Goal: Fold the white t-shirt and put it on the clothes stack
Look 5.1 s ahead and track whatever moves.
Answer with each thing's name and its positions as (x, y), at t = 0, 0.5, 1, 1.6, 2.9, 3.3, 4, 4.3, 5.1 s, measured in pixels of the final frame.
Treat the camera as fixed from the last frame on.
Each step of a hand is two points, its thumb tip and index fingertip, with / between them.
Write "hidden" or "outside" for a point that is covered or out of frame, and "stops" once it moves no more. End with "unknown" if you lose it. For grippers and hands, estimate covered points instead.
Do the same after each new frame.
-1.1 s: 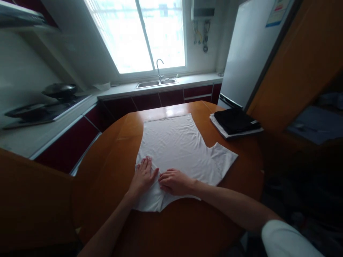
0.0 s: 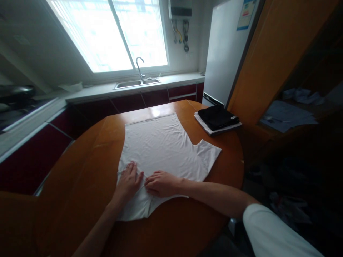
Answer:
left hand: (141, 173)/(136, 164) (141, 173)/(136, 164) (142, 173)/(136, 164) (147, 174)/(139, 164) (147, 174)/(140, 163) (173, 172)/(177, 167) (177, 168)/(179, 169) (177, 168)/(180, 168) (176, 169)/(178, 171)
right hand: (148, 192)/(150, 193) (148, 193)/(150, 193) (147, 190)/(144, 190) (219, 146)/(219, 144) (195, 139)/(194, 139) (186, 138)/(187, 143) (187, 139)/(188, 145) (183, 144)/(184, 146) (194, 137)/(189, 136)

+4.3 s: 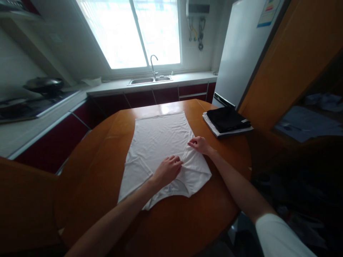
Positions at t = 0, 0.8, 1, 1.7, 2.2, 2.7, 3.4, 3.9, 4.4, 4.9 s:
left hand: (181, 166)/(184, 166) (180, 167)/(181, 169) (165, 155)/(169, 155) (142, 161)/(144, 154) (140, 159)/(143, 154) (142, 161)/(145, 156) (142, 160)/(145, 156) (135, 159)/(138, 155) (137, 158)/(140, 155) (180, 167)/(180, 168)
right hand: (189, 143)/(190, 145) (200, 137)/(195, 136) (197, 143)/(192, 138) (185, 154)/(186, 145) (191, 148)/(190, 148) (189, 147)/(189, 147) (180, 156)/(183, 145) (191, 146)/(189, 143) (190, 147)/(188, 147) (192, 143)/(192, 147)

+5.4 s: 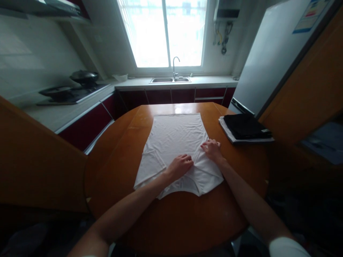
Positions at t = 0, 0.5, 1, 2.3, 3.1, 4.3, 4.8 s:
left hand: (192, 165)/(191, 167) (193, 166)/(191, 168) (190, 160)/(190, 163) (189, 160)/(189, 164) (190, 161)/(189, 165) (185, 157)/(188, 157) (149, 191)/(153, 188)
right hand: (202, 146)/(203, 147) (202, 146)/(201, 146) (194, 155)/(198, 145) (217, 147)/(211, 148) (215, 145)/(209, 147) (206, 143)/(204, 140) (209, 167)/(206, 166)

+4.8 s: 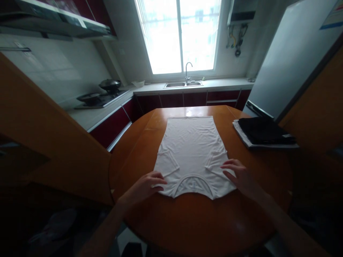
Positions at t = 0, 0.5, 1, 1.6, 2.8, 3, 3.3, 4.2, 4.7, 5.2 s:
white t-shirt: (192, 151) (192, 152) (192, 153) (192, 165) (192, 154) (193, 151) (191, 147) stops
left hand: (164, 188)/(168, 185) (157, 191)/(160, 191) (157, 190)/(158, 192) (148, 208)/(150, 213) (161, 161)/(162, 161) (160, 153)/(160, 152) (163, 145)/(163, 145) (176, 155)/(176, 147) (176, 143)/(177, 140) (176, 141)/(177, 138)
right hand: (223, 170)/(220, 169) (228, 194)/(225, 193) (228, 190)/(227, 194) (237, 207)/(236, 212) (223, 161)/(224, 164) (224, 151)/(223, 153) (219, 141)/(218, 143) (211, 153)/(213, 145) (205, 141)/(206, 140) (204, 138)/(204, 137)

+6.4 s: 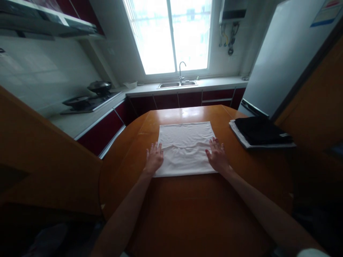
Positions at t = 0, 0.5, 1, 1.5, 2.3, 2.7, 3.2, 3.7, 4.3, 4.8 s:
white t-shirt: (186, 149) (189, 151) (189, 150) (188, 150) (188, 150) (188, 157) (188, 193) (188, 176) (187, 163) (187, 162)
left hand: (161, 151)/(160, 144) (168, 153)/(167, 146) (173, 155)/(169, 148) (154, 174)/(158, 168) (150, 177)/(153, 175) (144, 187)/(148, 187) (122, 222)/(128, 225) (136, 167)/(138, 169) (150, 148)/(151, 150) (155, 151)/(154, 150)
right hand: (208, 150)/(210, 140) (212, 149)/(215, 141) (210, 152)/(213, 145) (227, 161)/(223, 157) (229, 169)/(226, 169) (237, 177)/(234, 179) (264, 207)/(263, 212) (233, 150)/(231, 152) (216, 138)/(215, 141) (213, 142)/(213, 141)

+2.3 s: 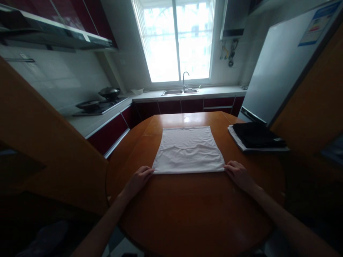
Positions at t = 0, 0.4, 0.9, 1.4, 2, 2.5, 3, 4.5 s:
white t-shirt: (188, 150) (187, 156) (186, 184) (187, 171) (187, 163) (187, 162) (186, 160) (188, 159)
left hand: (152, 173)/(155, 172) (147, 182)/(150, 182) (128, 206)/(133, 211) (141, 161)/(142, 164) (154, 147)/(154, 150) (157, 150)/(157, 150) (159, 147)/(157, 148) (171, 154)/(167, 147)
right hand: (226, 169)/(223, 169) (232, 175)/(230, 178) (252, 198)/(252, 203) (228, 150)/(226, 152) (214, 141)/(213, 143) (212, 144)/(212, 144) (211, 141)/(211, 141) (204, 148)/(208, 142)

